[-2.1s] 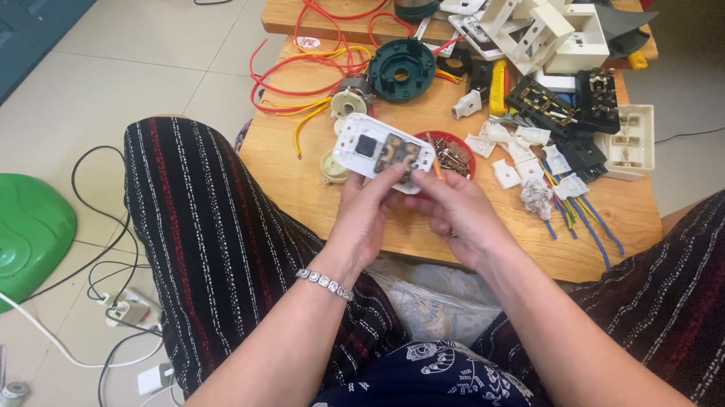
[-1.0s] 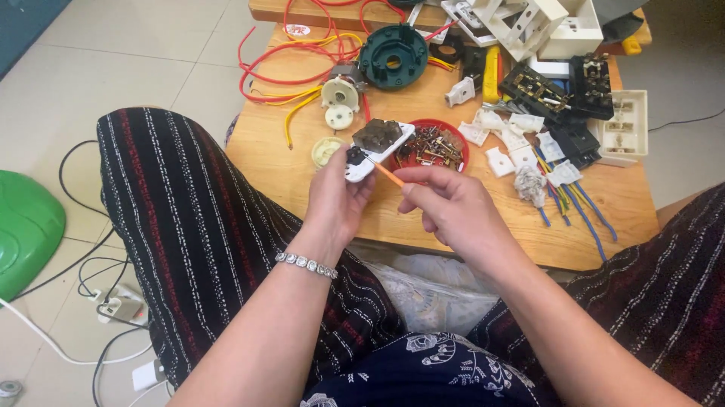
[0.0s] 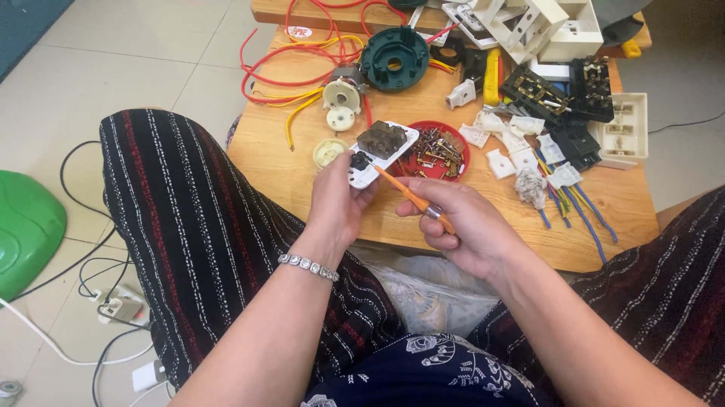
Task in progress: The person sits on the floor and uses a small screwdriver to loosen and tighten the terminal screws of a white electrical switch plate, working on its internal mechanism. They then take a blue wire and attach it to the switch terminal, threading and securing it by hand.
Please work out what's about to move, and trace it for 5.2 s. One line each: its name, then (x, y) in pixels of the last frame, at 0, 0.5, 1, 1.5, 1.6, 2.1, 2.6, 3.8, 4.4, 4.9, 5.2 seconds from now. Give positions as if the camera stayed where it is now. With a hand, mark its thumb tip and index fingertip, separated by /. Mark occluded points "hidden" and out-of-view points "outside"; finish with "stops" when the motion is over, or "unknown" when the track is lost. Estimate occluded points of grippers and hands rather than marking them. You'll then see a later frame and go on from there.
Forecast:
white switch plate: (378, 153) (374, 151) (372, 152) (369, 142) (369, 142) (368, 139) (366, 137) (369, 135) (367, 135) stops
small orange screwdriver: (415, 200) (417, 199) (397, 182) (396, 179) (401, 181) (400, 179) (409, 192) (410, 193) (397, 177) (394, 177) (391, 177)
left hand: (349, 151)/(355, 155) (348, 150)/(351, 147) (350, 152)/(350, 145) (344, 141)/(345, 129) (343, 140)/(344, 129) (342, 136)/(343, 125) (340, 139)/(346, 133) (341, 137)/(341, 127) (338, 136)/(338, 126) (335, 140)/(335, 131) (337, 139)/(339, 134)
right hand: (414, 182)/(401, 178) (419, 182)/(404, 181) (410, 185)/(400, 175) (410, 195)/(399, 183) (406, 201)/(405, 177) (401, 195)/(401, 175) (410, 177)/(393, 188) (407, 176)/(393, 180) (413, 185)/(400, 175) (406, 191)/(396, 175) (405, 188)/(393, 174)

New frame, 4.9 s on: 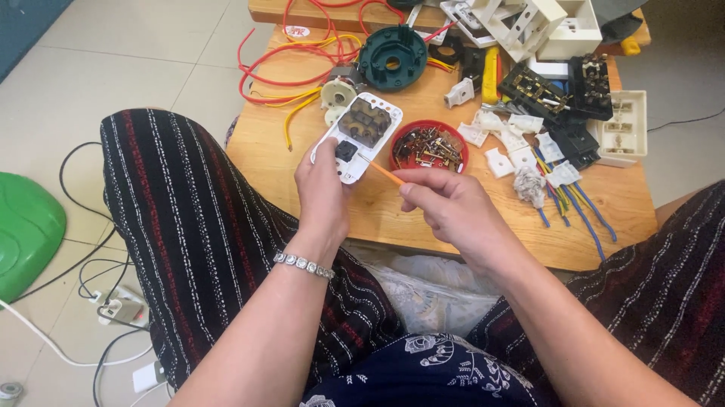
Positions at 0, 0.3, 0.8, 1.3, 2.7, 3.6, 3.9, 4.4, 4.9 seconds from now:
left hand: (333, 140)/(334, 131) (336, 140)/(338, 134) (335, 141)/(337, 135) (333, 139)/(334, 131) (334, 135)/(335, 124) (335, 121)/(336, 109) (351, 128)/(339, 109) stops

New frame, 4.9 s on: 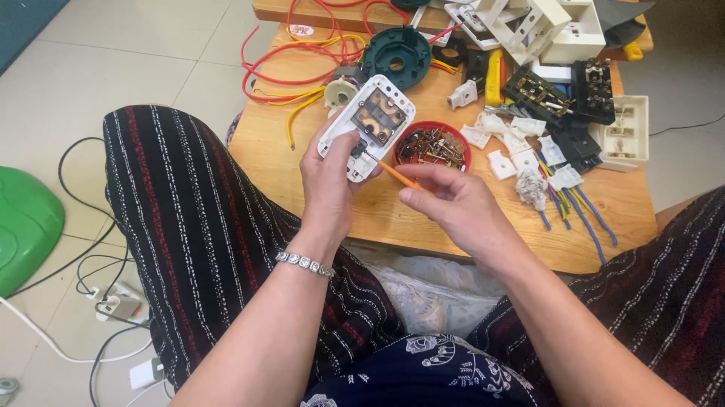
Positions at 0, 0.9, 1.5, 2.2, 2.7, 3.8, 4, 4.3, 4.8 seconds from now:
white switch plate: (367, 127) (374, 144) (373, 143) (373, 144) (374, 140) (367, 132) stops
left hand: (354, 130)/(344, 111) (350, 138)/(354, 128) (353, 140)/(350, 127) (351, 139)/(350, 127) (356, 137)/(356, 117) (351, 135)/(344, 106) stops
right hand: (401, 199)/(399, 168) (417, 175)/(400, 163) (419, 182)/(397, 172) (420, 183)/(398, 173) (420, 181)/(399, 173) (411, 188)/(395, 180) (407, 199)/(403, 177) (406, 193)/(401, 173) (402, 195)/(396, 174)

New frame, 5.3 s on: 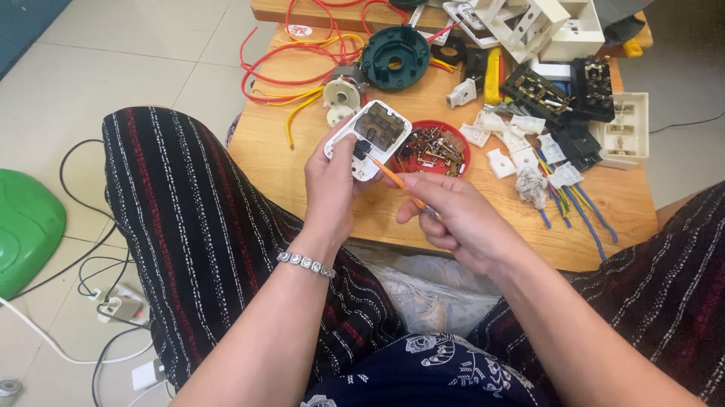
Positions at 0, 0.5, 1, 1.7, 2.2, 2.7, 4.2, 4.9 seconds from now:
small orange screwdriver: (408, 190) (406, 180) (399, 181) (397, 182) (395, 179) (411, 192) stops
right hand: (411, 178)/(394, 175) (404, 194)/(405, 168) (412, 184)/(396, 181) (411, 186)/(395, 184) (405, 193)/(396, 178) (410, 178)/(393, 177) stops

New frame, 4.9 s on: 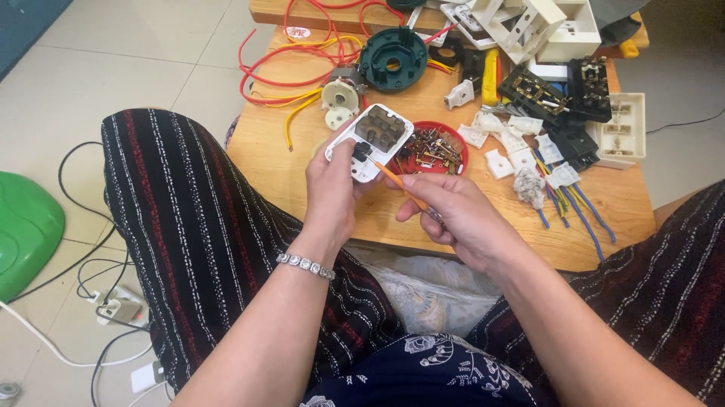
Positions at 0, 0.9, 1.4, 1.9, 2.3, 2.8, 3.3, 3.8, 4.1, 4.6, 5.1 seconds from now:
white switch plate: (369, 142) (367, 131) (361, 130) (398, 169) (412, 214) stops
small orange screwdriver: (412, 196) (407, 194) (402, 184) (475, 198) (465, 184) stops
blue wire: (594, 213) (594, 213) (594, 213) (594, 213) hidden hidden hidden (584, 172) (565, 188) (594, 175) (583, 144)
blue wire: (586, 224) (586, 224) (586, 224) (586, 224) (586, 224) (586, 224) (586, 224) (586, 224) (582, 235) (602, 179) (581, 143)
crumpled grey-white wad: (529, 188) (529, 188) (529, 188) (526, 184) (523, 182) (484, 145) stops
left hand: (350, 140)/(346, 127) (347, 134)/(343, 106) (337, 132)/(329, 109) (364, 137)/(373, 155) (398, 185)/(397, 197) (372, 190)/(374, 185) (370, 180)/(372, 177) (371, 181)/(369, 175) (370, 184)/(369, 178) (371, 181)/(370, 174) (374, 172)/(375, 160)
right hand: (407, 180)/(396, 179) (404, 186)/(392, 179) (402, 207)/(403, 180) (475, 176)/(482, 165) (522, 182)/(550, 158) (558, 171)/(555, 158) (575, 195)/(573, 191) (593, 197)/(607, 197) (563, 221)/(577, 228) (597, 169)/(582, 164) (591, 132)/(568, 128)

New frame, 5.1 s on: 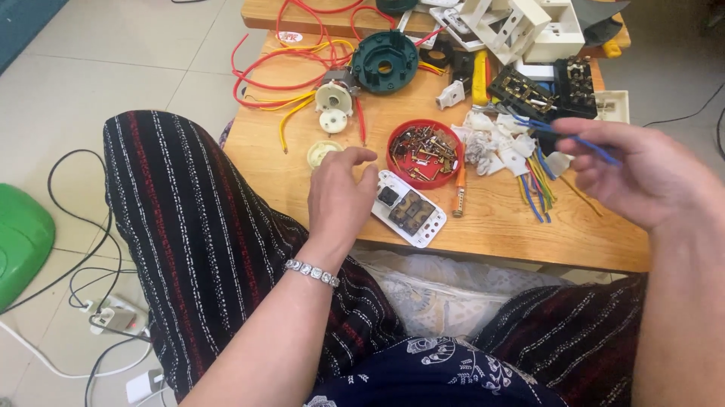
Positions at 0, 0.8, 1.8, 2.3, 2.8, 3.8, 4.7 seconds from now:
blue wire: (572, 139) hidden (315, 128) (340, 126) (339, 124) (354, 128) (413, 123)
blue wire: (563, 135) hidden (443, 112) (418, 120) (404, 124) (413, 116) (441, 94)
left hand: (370, 171)/(371, 159) (394, 166)/(403, 156) (341, 123)/(342, 107) (364, 131)/(364, 115) (364, 132)/(364, 115) (381, 137)/(378, 116) (375, 136)/(378, 127)
right hand: (582, 129)/(560, 124) (393, 150)/(381, 141) (426, 151)/(428, 148) (405, 160)/(409, 154) (396, 167)/(398, 159) (408, 168)/(404, 167) (418, 168)/(416, 158)

